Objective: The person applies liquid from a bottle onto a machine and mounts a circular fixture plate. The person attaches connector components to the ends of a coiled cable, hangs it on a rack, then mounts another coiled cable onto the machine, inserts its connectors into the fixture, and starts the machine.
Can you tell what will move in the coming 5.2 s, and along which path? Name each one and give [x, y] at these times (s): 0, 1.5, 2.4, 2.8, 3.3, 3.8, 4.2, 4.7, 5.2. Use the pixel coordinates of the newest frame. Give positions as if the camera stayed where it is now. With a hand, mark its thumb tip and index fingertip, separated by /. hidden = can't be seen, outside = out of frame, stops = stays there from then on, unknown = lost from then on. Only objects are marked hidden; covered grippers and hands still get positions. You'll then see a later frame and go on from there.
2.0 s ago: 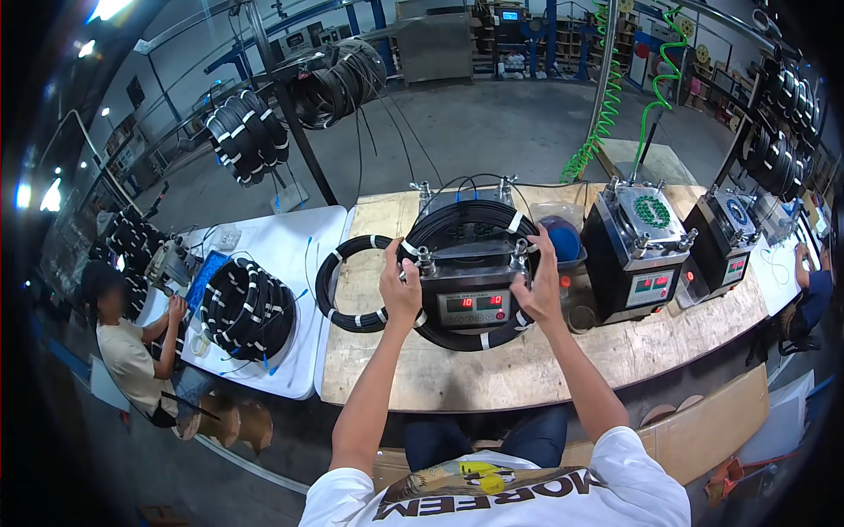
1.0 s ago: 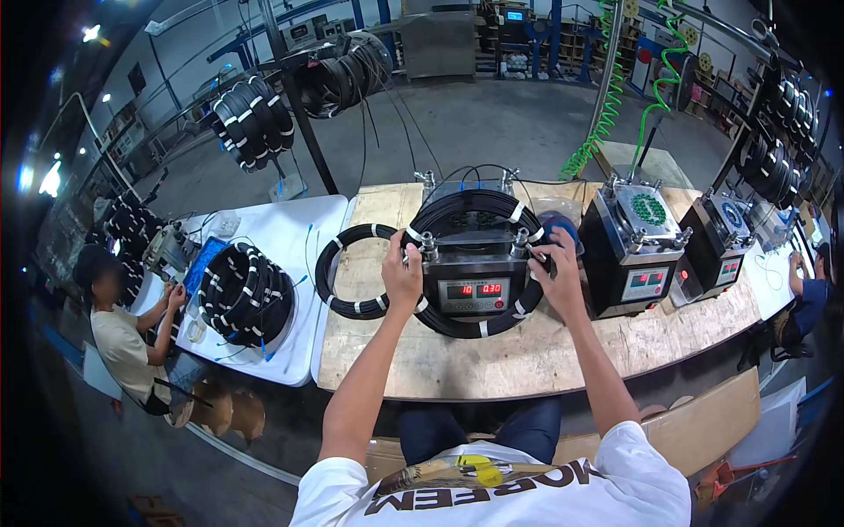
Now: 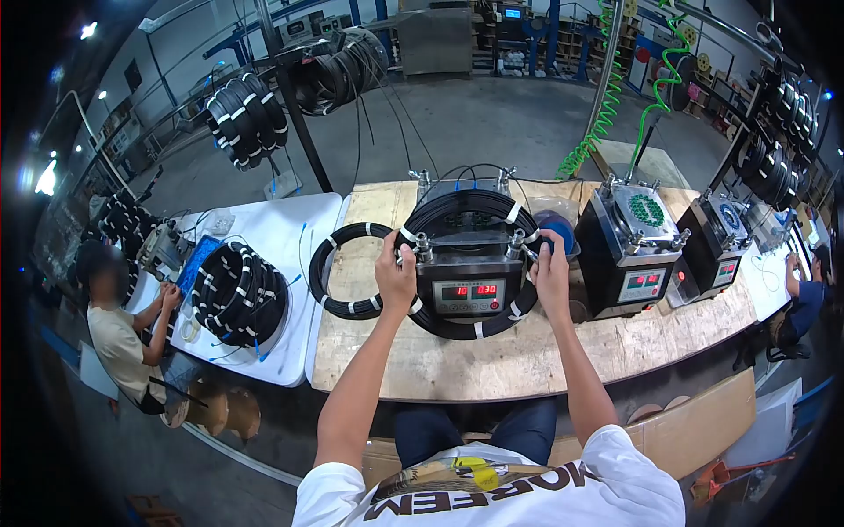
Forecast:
left hand: [407, 245]/[401, 233] [405, 246]/[400, 235] [407, 245]/[396, 232] [410, 259]/[408, 255] [385, 195]/[393, 198] [409, 168]/[415, 174] [412, 193]/[411, 191] [395, 239]/[403, 253] [403, 258]/[406, 258]
right hand: [540, 246]/[541, 233] [487, 312]/[484, 277] [495, 292]/[509, 269] [528, 254]/[534, 251] [546, 194]/[543, 200] [508, 166]/[504, 173] [518, 178]/[520, 171] [548, 233]/[542, 225] [515, 320]/[519, 306]

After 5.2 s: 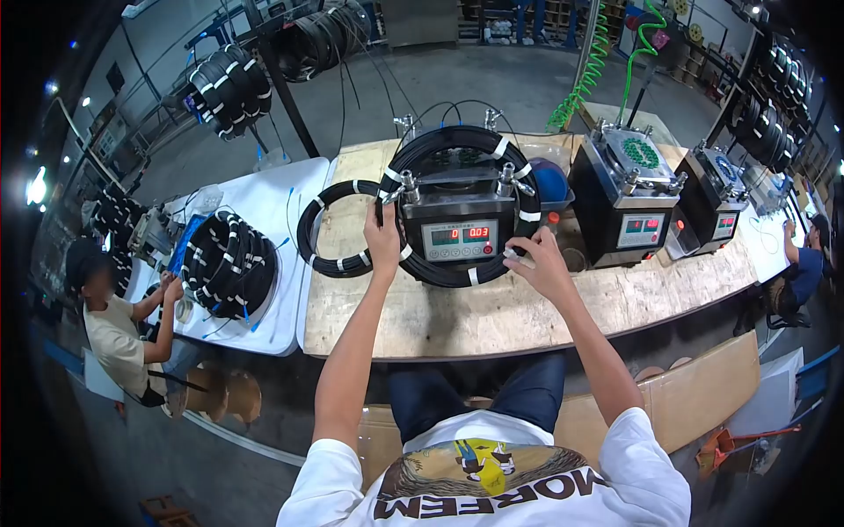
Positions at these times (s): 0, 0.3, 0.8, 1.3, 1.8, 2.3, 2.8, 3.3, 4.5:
left hand: [389, 201]/[393, 202] [387, 202]/[390, 201] [388, 202]/[389, 197] [389, 203]/[388, 197] [394, 201]/[390, 194] [374, 145]/[377, 155] [394, 116]/[399, 125] [399, 132]/[382, 123] [400, 124]/[394, 123]
right hand: [510, 261]/[514, 246] [517, 261]/[517, 252] [510, 256]/[509, 248] [512, 234]/[521, 219] [523, 180]/[527, 188] [528, 131]/[527, 136] [498, 106]/[493, 118] [513, 98]/[511, 105] [499, 128]/[517, 110]

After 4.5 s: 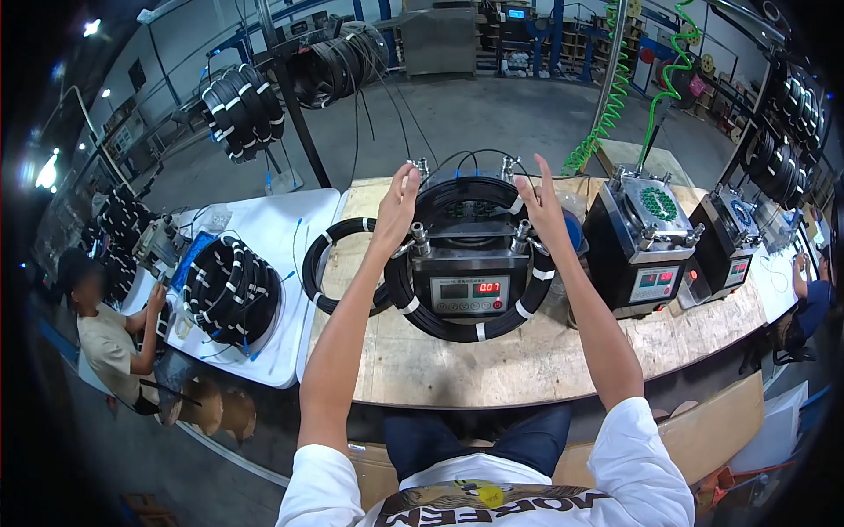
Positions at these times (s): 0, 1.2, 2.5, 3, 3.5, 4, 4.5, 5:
left hand: [413, 172]/[408, 167] [421, 194]/[410, 222] [389, 215]/[399, 216] [361, 248]/[394, 253] [373, 253]/[396, 262] [372, 275]/[395, 267] [418, 293]/[397, 275] [379, 262]/[383, 248]
right hand: [517, 181]/[537, 160] [541, 203]/[532, 196] [555, 212]/[542, 209] [560, 221]/[540, 218] [556, 247]/[552, 237] [530, 262]/[549, 248] [520, 292]/[538, 276] [514, 303]/[535, 287]

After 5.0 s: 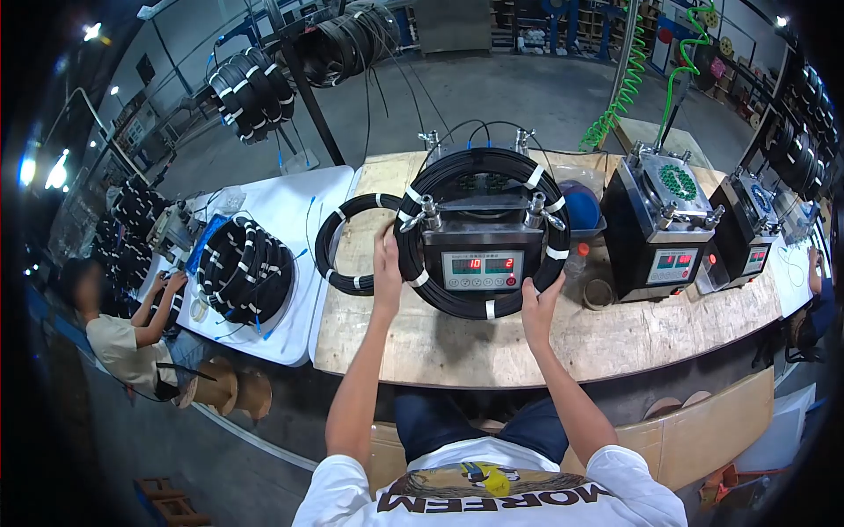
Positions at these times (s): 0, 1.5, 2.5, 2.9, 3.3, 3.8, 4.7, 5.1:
left hand: [388, 237]/[393, 222] [432, 266]/[399, 245] [379, 221]/[401, 214] [422, 164]/[429, 165] [420, 164]/[421, 155] [434, 169]/[422, 150] [457, 181]/[457, 153] [459, 181]/[454, 153]
right hand: [528, 280]/[550, 263] [501, 300]/[538, 284] [577, 206]/[561, 204] [577, 207]/[559, 203] [563, 168]/[549, 158] [554, 162]/[538, 154] [512, 184]/[513, 146] [516, 181]/[508, 151]

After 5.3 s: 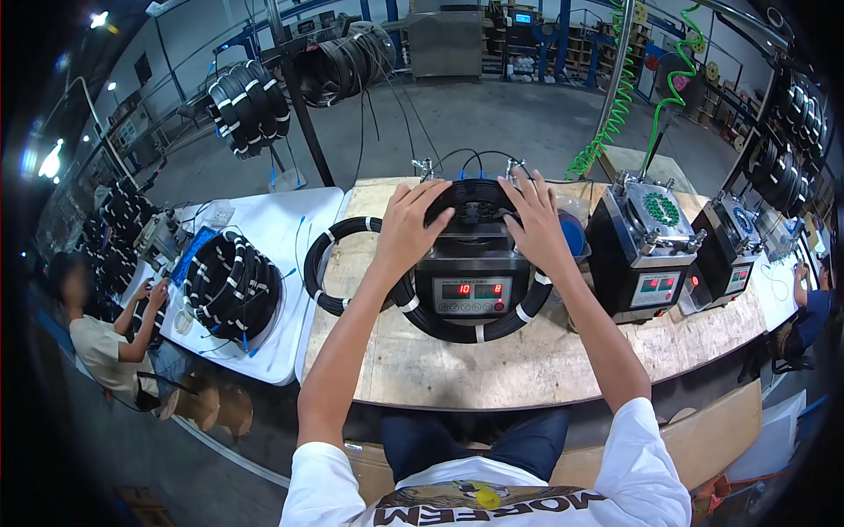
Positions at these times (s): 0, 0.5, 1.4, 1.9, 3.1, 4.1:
left hand: [446, 211]/[444, 186] [419, 238]/[400, 230] [402, 259]/[401, 266] [380, 217]/[404, 229] [394, 201]/[405, 211] [388, 241]/[399, 243]
right hand: [508, 218]/[505, 183] [530, 239]/[548, 214] [521, 298]/[543, 287] [520, 300]/[544, 290] [564, 230]/[549, 227] [543, 192]/[534, 183]

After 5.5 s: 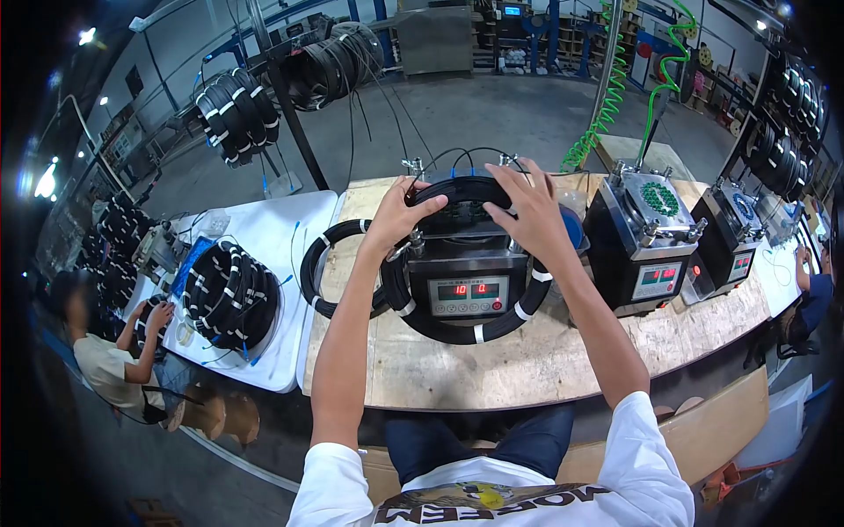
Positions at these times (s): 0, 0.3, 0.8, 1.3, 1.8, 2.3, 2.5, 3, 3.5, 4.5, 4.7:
left hand: [445, 200]/[431, 193] [441, 204]/[425, 174] [426, 227]/[388, 189] [422, 228]/[387, 203] [400, 240]/[381, 227] [420, 269]/[389, 249] [417, 273]/[396, 253] [408, 278]/[362, 271] [452, 320]/[405, 308] [416, 311]/[393, 299] [371, 269]/[374, 259]
right hand: [492, 206]/[492, 165] [490, 207]/[488, 174] [490, 209]/[487, 171] [538, 225]/[553, 197] [535, 244]/[554, 228] [535, 258]/[552, 242] [535, 270]/[556, 254] [517, 305]/[548, 290] [519, 304]/[549, 289] [562, 223]/[537, 242] [559, 224]/[535, 232]

